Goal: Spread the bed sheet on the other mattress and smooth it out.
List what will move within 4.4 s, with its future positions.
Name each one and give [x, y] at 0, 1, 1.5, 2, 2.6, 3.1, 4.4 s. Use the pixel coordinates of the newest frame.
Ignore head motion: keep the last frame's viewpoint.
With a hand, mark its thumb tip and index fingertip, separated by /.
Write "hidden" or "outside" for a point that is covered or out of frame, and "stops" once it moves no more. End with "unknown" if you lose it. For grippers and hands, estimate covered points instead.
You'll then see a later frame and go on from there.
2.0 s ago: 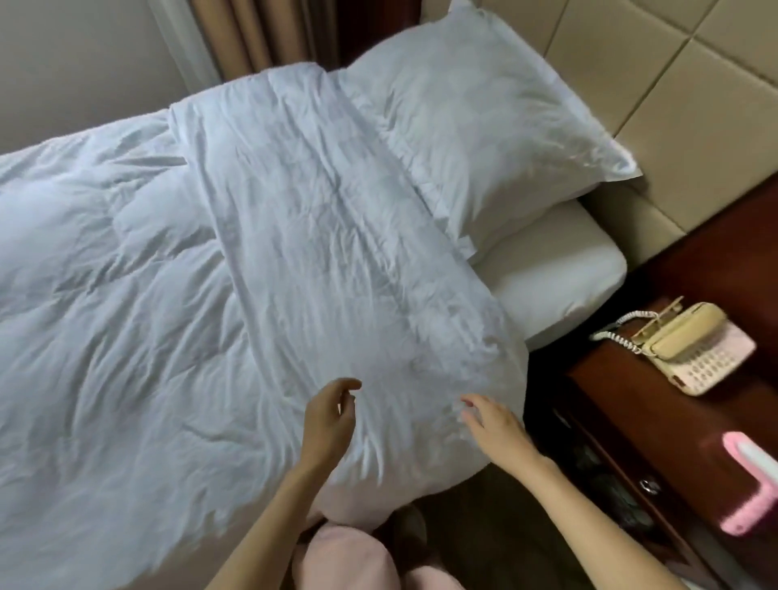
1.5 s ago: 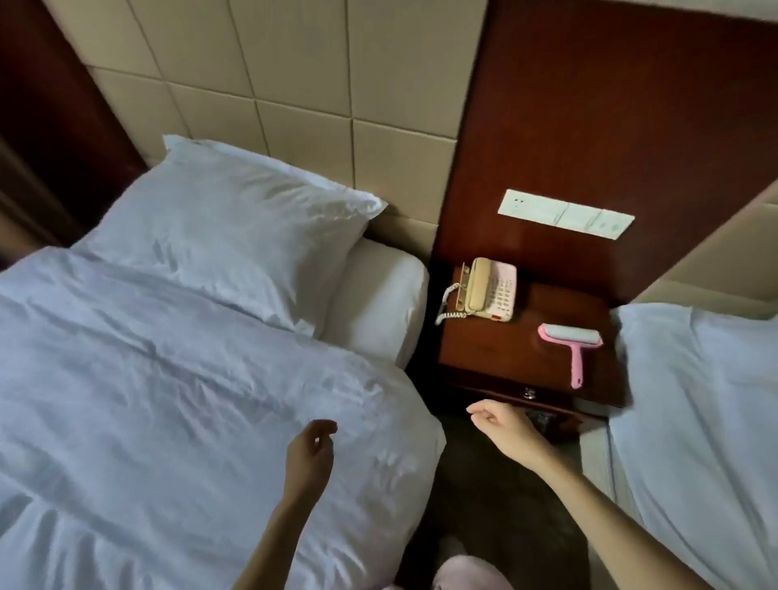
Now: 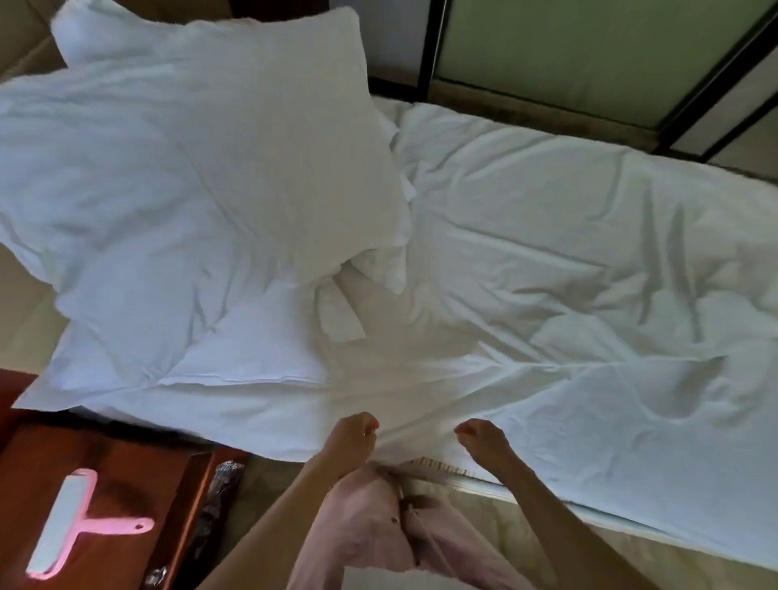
white bed sheet: [559, 280] [566, 278] [622, 274] outside outside [775, 374] outside
left hand: [366, 425]/[375, 423] [514, 499]/[527, 494] [577, 504]/[591, 492] outside outside outside outside
right hand: [462, 433]/[457, 437] [551, 360]/[551, 360] [644, 345]/[625, 344] outside outside outside outside

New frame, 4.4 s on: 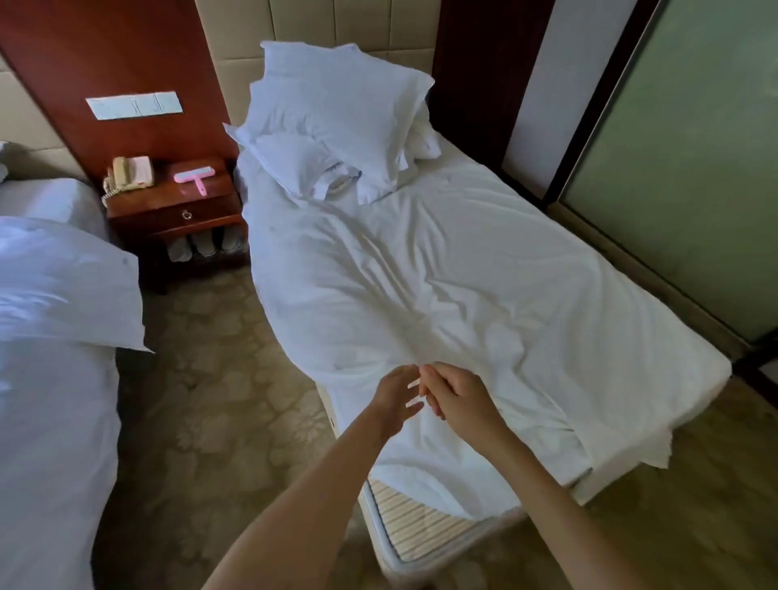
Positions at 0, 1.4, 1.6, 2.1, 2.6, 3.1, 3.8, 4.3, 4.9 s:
white bed sheet: [462, 298] [462, 298] [457, 322] [457, 310] [476, 318] [488, 317] [467, 359] [454, 384] [443, 405]
left hand: [418, 371]/[425, 373] [381, 541]/[380, 545] [384, 516]/[389, 518] [419, 401]/[422, 416] [418, 403]/[444, 415] [405, 420]/[413, 418] [360, 577]/[357, 579] outside outside
right hand: [425, 367]/[426, 398] [426, 470]/[427, 479] [461, 427]/[456, 434] [478, 423]/[471, 422] [463, 441]/[456, 436] [447, 418]/[442, 422] [440, 549]/[423, 579] [446, 565]/[438, 576] outside

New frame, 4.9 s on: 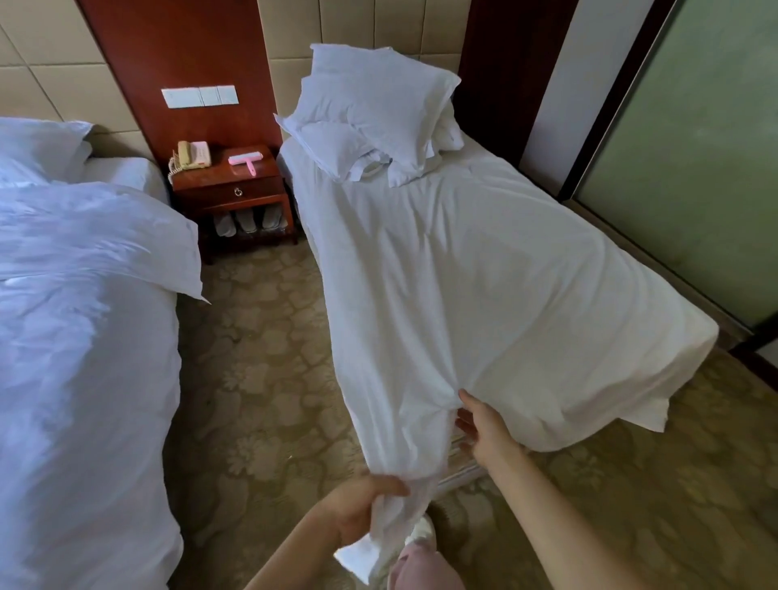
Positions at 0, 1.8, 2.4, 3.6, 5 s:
white bed sheet: [468, 274] [459, 326] [465, 272] [465, 272] [599, 284]
left hand: [416, 499]/[421, 482] outside [477, 536]/[481, 535] [668, 366]/[678, 364] [639, 371]/[633, 381]
right hand: [454, 391]/[448, 401] outside [623, 569]/[623, 576] [738, 357]/[733, 357] [759, 338]/[765, 340]

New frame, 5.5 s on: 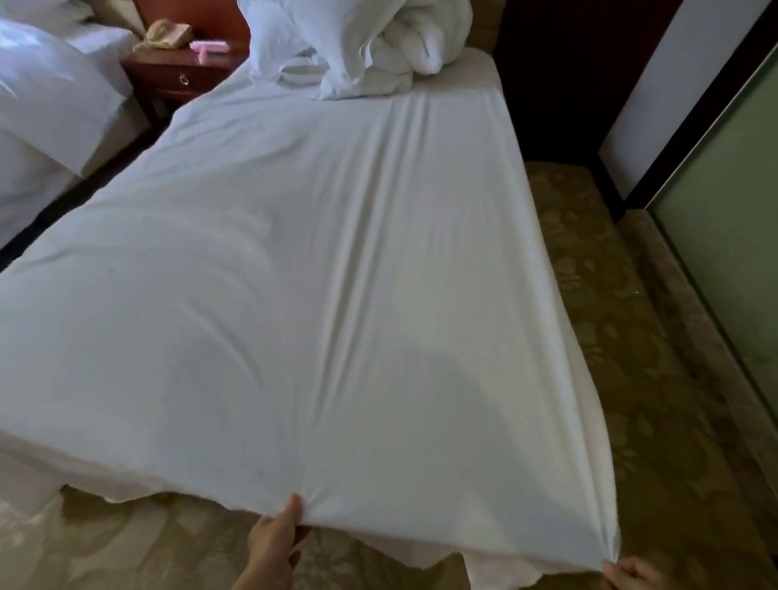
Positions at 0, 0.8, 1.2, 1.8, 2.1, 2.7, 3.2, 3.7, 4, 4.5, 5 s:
white bed sheet: [327, 249] [352, 231] [358, 225] [339, 221] [316, 227] [186, 206] [141, 206] [126, 193] [141, 206] [115, 209] [83, 210]

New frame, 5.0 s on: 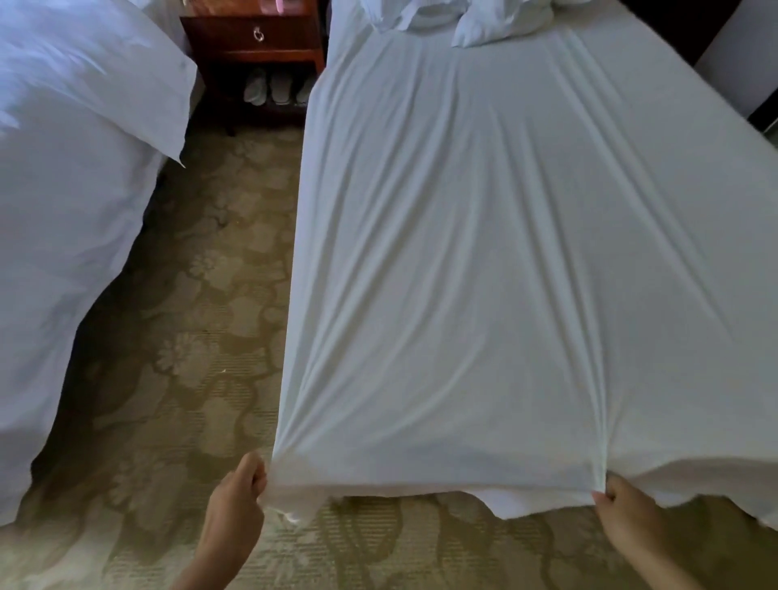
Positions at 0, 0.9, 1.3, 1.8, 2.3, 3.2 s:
white bed sheet: [529, 213] [535, 218] [525, 222] [483, 217] [436, 209] [473, 212]
left hand: [248, 491]/[266, 478] [230, 517]/[240, 482] [253, 491]/[259, 483] [275, 436]/[285, 436] [229, 405]/[240, 413] [103, 284]/[106, 287]
right hand: [596, 486]/[593, 491] [623, 540]/[647, 530] [598, 499]/[620, 510] [471, 446]/[474, 464] [225, 374]/[244, 390] [273, 428]/[279, 435]

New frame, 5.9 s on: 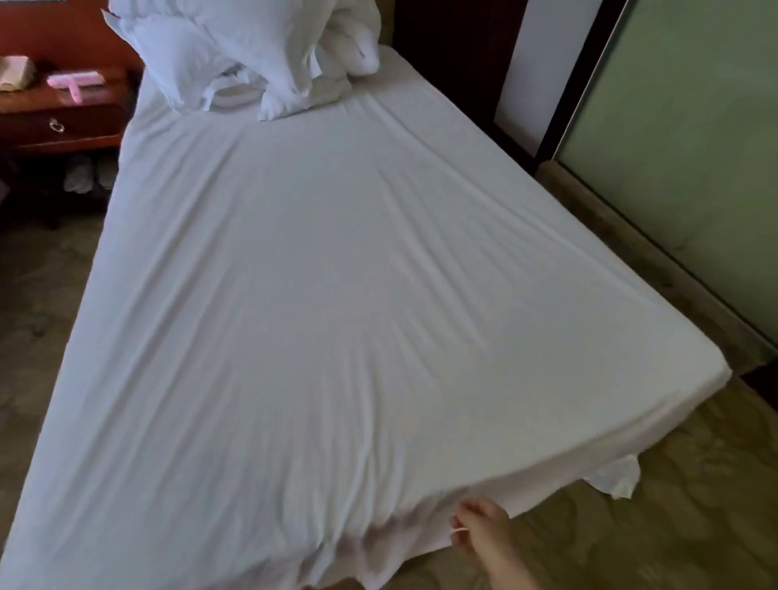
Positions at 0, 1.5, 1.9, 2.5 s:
white bed sheet: [334, 280] [354, 269] [284, 269] [201, 225]
left hand: [356, 559]/[360, 531] outside/[358, 521] outside outside
right hand: [457, 512]/[454, 515] [431, 504]/[411, 466] [213, 560]/[218, 524] [38, 446]/[44, 441]

